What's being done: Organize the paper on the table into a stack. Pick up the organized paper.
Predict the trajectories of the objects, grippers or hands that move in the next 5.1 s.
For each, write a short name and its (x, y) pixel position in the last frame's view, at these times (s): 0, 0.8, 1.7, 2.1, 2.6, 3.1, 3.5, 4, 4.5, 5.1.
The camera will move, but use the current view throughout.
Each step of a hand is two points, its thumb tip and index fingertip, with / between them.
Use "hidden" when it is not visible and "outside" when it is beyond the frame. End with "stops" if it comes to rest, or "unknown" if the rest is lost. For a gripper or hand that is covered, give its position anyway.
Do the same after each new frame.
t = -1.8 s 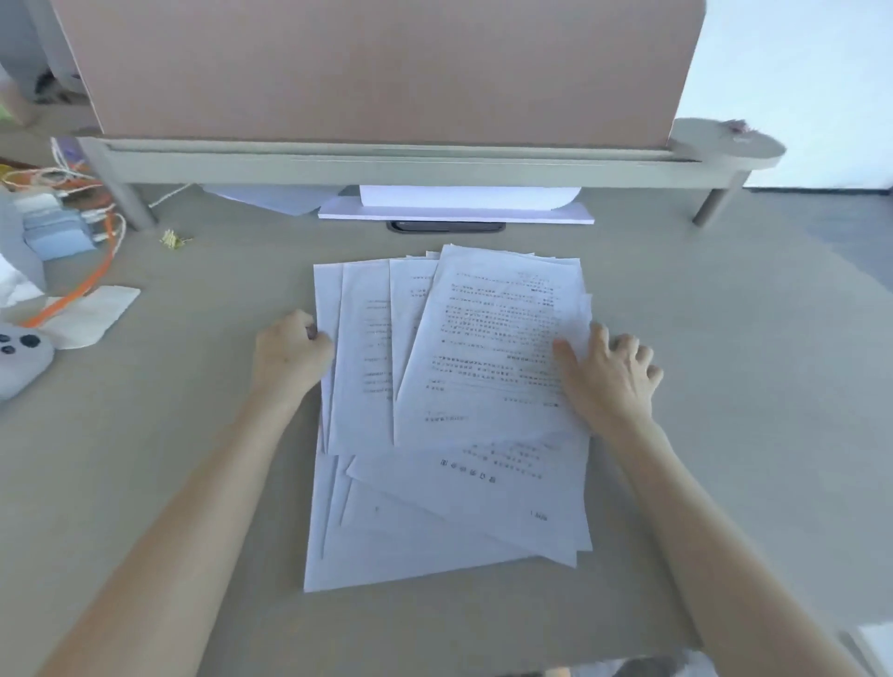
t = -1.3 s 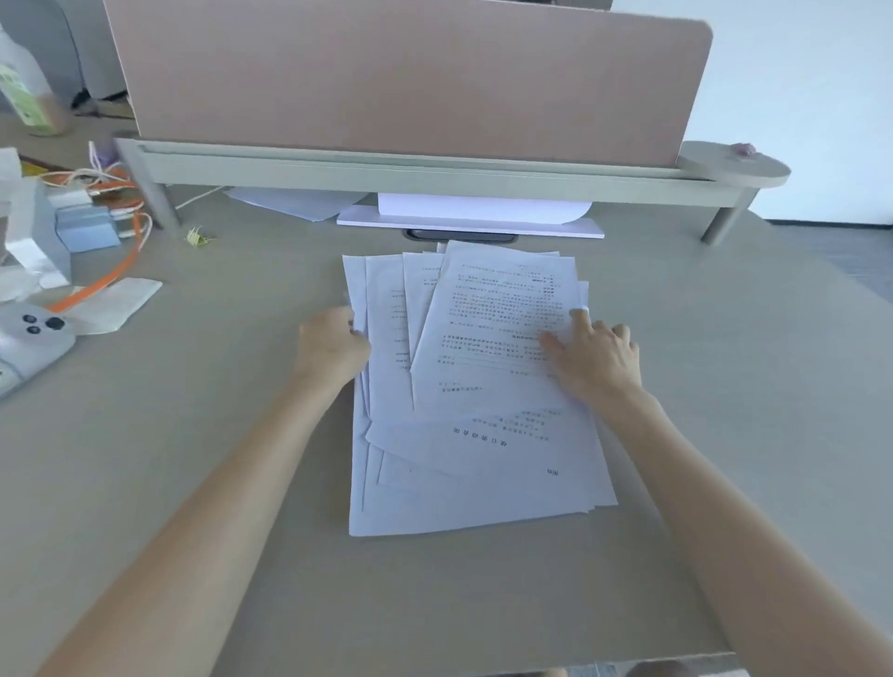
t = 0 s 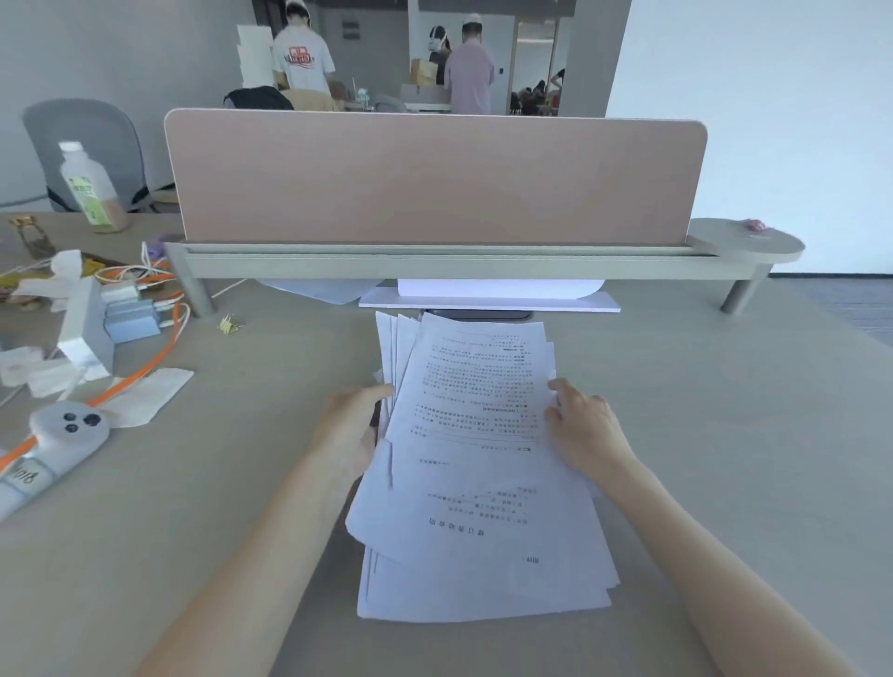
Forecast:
stack of printed white paper: (472, 454) (469, 459) (477, 447) (476, 369) (454, 206) (458, 246) (477, 240) (469, 285) (483, 258) (479, 288)
left hand: (395, 394)/(397, 389) (406, 393)/(408, 386) (433, 425)/(437, 402) (424, 337)/(426, 315) (398, 242)/(393, 227) (405, 252)/(402, 241) (416, 245)/(413, 232) (414, 263)/(415, 240) (425, 240)/(415, 221) (438, 318)/(438, 301)
right hand: (559, 407)/(554, 388) (549, 404)/(547, 390) (544, 395)/(558, 376) (549, 341)/(545, 318) (552, 248)/(541, 208) (531, 251)/(532, 233) (561, 219)/(566, 198) (541, 219)/(560, 196) (563, 219)/(594, 171) (539, 234)/(579, 195)

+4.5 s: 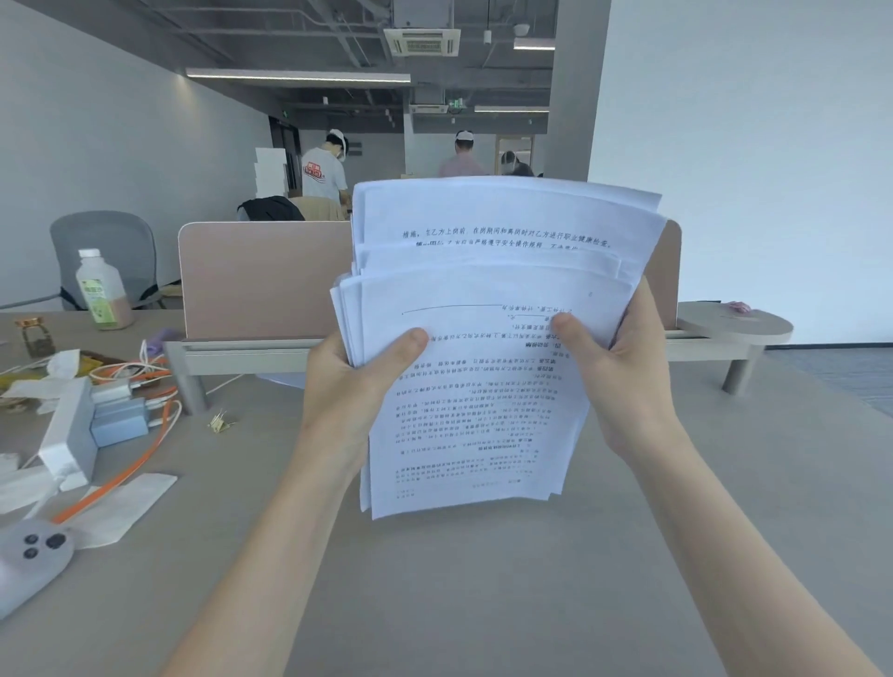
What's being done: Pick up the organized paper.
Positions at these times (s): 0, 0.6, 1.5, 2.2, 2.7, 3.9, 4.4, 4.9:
stack of printed white paper: (481, 356) (478, 384) (495, 410) (490, 394) (490, 392) (482, 385) (476, 373) (495, 465)
left hand: (423, 340)/(412, 322) (437, 415)/(437, 396) (436, 405)/(448, 393) (433, 377)/(445, 373) (455, 413)/(453, 411) (438, 421)/(444, 429) (444, 432)/(447, 433) (465, 499)/(471, 503)
right hand: (557, 316)/(583, 273) (535, 330)/(570, 292) (572, 311)/(560, 271) (552, 325)/(561, 316) (533, 362)/(544, 346) (517, 410)/(521, 399) (523, 424)/(533, 435) (565, 490)/(568, 479)

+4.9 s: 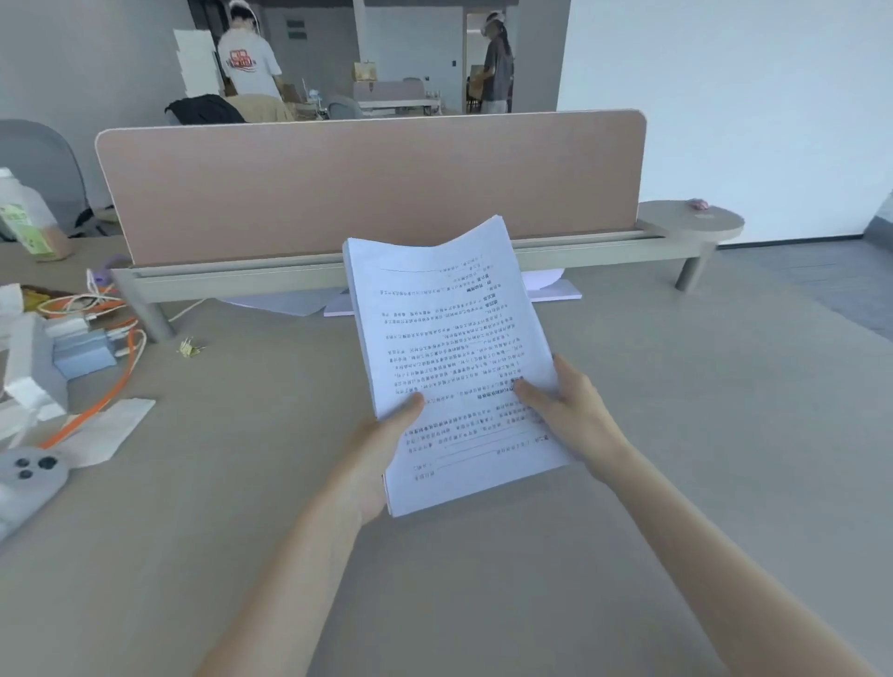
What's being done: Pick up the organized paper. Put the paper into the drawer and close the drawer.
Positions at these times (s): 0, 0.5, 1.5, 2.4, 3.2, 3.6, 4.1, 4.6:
stack of printed white paper: (453, 366) (716, 558) outside outside outside outside stops
left hand: (428, 397)/(435, 400) (639, 555)/(637, 545) outside outside outside outside outside outside
right hand: (518, 383)/(522, 373) (813, 582)/(810, 583) outside outside outside outside outside outside

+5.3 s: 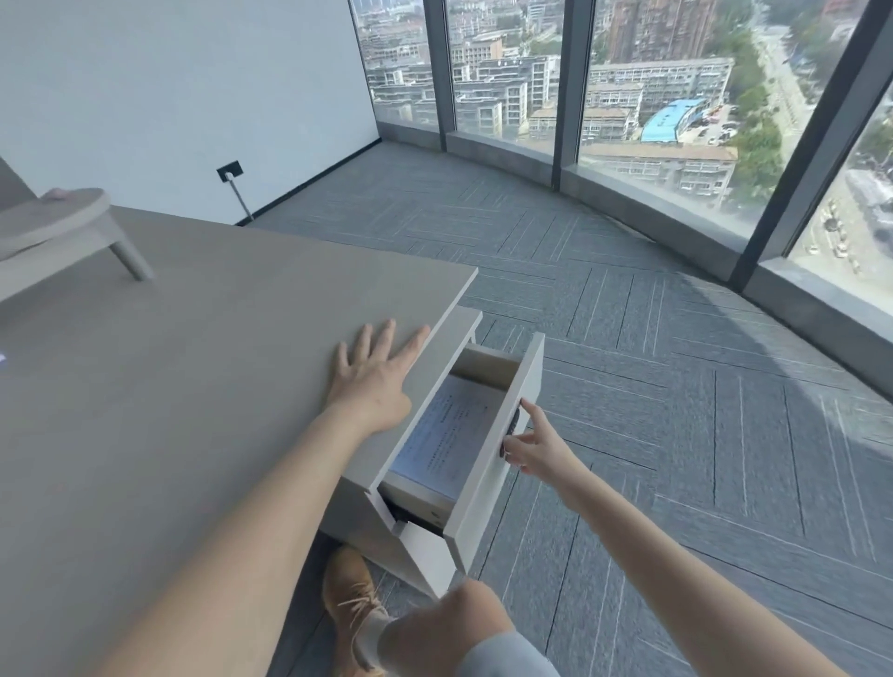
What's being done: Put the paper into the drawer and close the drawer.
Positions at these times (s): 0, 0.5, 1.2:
light grey cabinet drawer: (460, 440) (448, 434) (440, 441)
right hand: (503, 439)/(518, 399) (452, 435)/(476, 389) (423, 428)/(452, 383)

